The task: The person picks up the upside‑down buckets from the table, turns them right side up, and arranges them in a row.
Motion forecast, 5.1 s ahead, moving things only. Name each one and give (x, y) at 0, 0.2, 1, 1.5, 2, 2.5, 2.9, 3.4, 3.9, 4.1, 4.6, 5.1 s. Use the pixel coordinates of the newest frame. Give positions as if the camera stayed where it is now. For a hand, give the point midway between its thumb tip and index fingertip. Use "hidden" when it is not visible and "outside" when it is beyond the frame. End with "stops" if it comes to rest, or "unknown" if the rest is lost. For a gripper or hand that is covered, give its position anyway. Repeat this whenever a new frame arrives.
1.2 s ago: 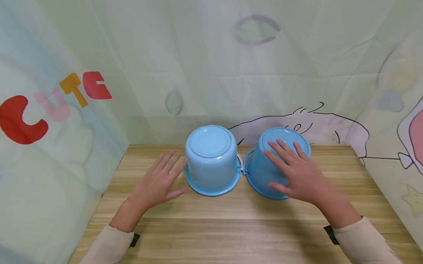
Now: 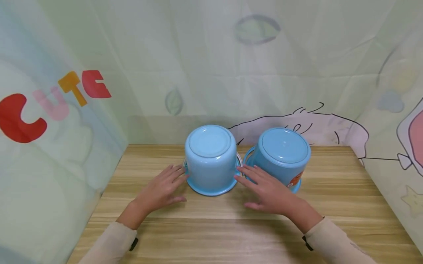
right hand: (231, 190) (230, 191) (227, 193) (225, 192) (225, 192) (225, 191) (224, 191) (223, 189) (223, 187) stops

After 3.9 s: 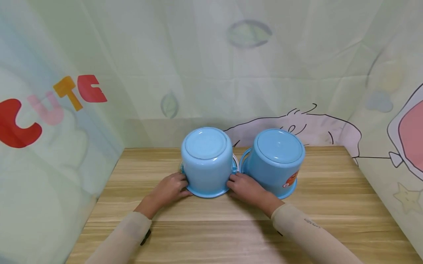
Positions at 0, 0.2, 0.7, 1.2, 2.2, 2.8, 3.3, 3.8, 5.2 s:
light blue bucket with white handle: (208, 162) (208, 162) (208, 162) (208, 162) (208, 162) (208, 162) (209, 162) (210, 160) (210, 152)
left hand: (181, 192) (181, 192) (181, 192) (182, 192) (181, 192) (181, 189) (181, 186) (180, 185) (181, 180)
right hand: (220, 188) (220, 188) (220, 187) (220, 186) (221, 184) (221, 184) (221, 185) (222, 186) (228, 179)

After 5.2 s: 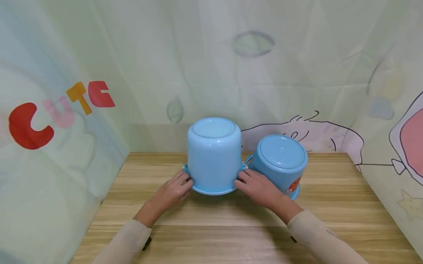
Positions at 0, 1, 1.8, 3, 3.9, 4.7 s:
light blue bucket with white handle: (214, 156) (216, 149) (217, 146) (216, 139) (216, 146) (216, 159)
left hand: (185, 183) (182, 178) (179, 171) (180, 161) (180, 153) (182, 147)
right hand: (231, 183) (235, 179) (236, 178) (238, 165) (238, 157) (238, 154)

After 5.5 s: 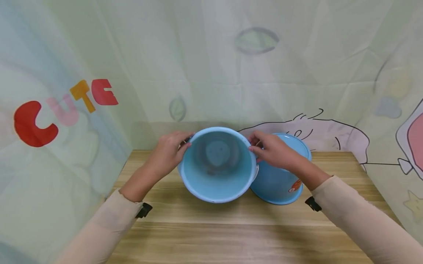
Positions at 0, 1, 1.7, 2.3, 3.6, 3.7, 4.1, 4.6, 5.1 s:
left hand: (186, 140) (190, 137) (189, 140) (188, 141) (179, 156) (179, 156) (178, 154) (178, 149) (180, 145)
right hand: (239, 147) (237, 143) (234, 144) (230, 145) (236, 163) (235, 163) (236, 157) (233, 149) (232, 144)

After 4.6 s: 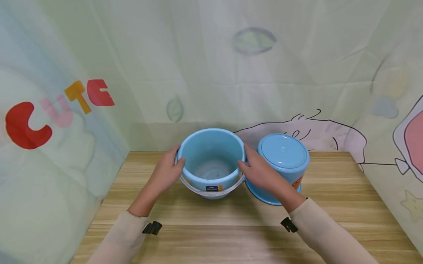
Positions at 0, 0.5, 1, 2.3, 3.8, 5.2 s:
left hand: (176, 150) (177, 146) (177, 143) (176, 138) (220, 165) (249, 200)
right hand: (231, 150) (230, 144) (230, 141) (233, 140) (293, 163) (296, 195)

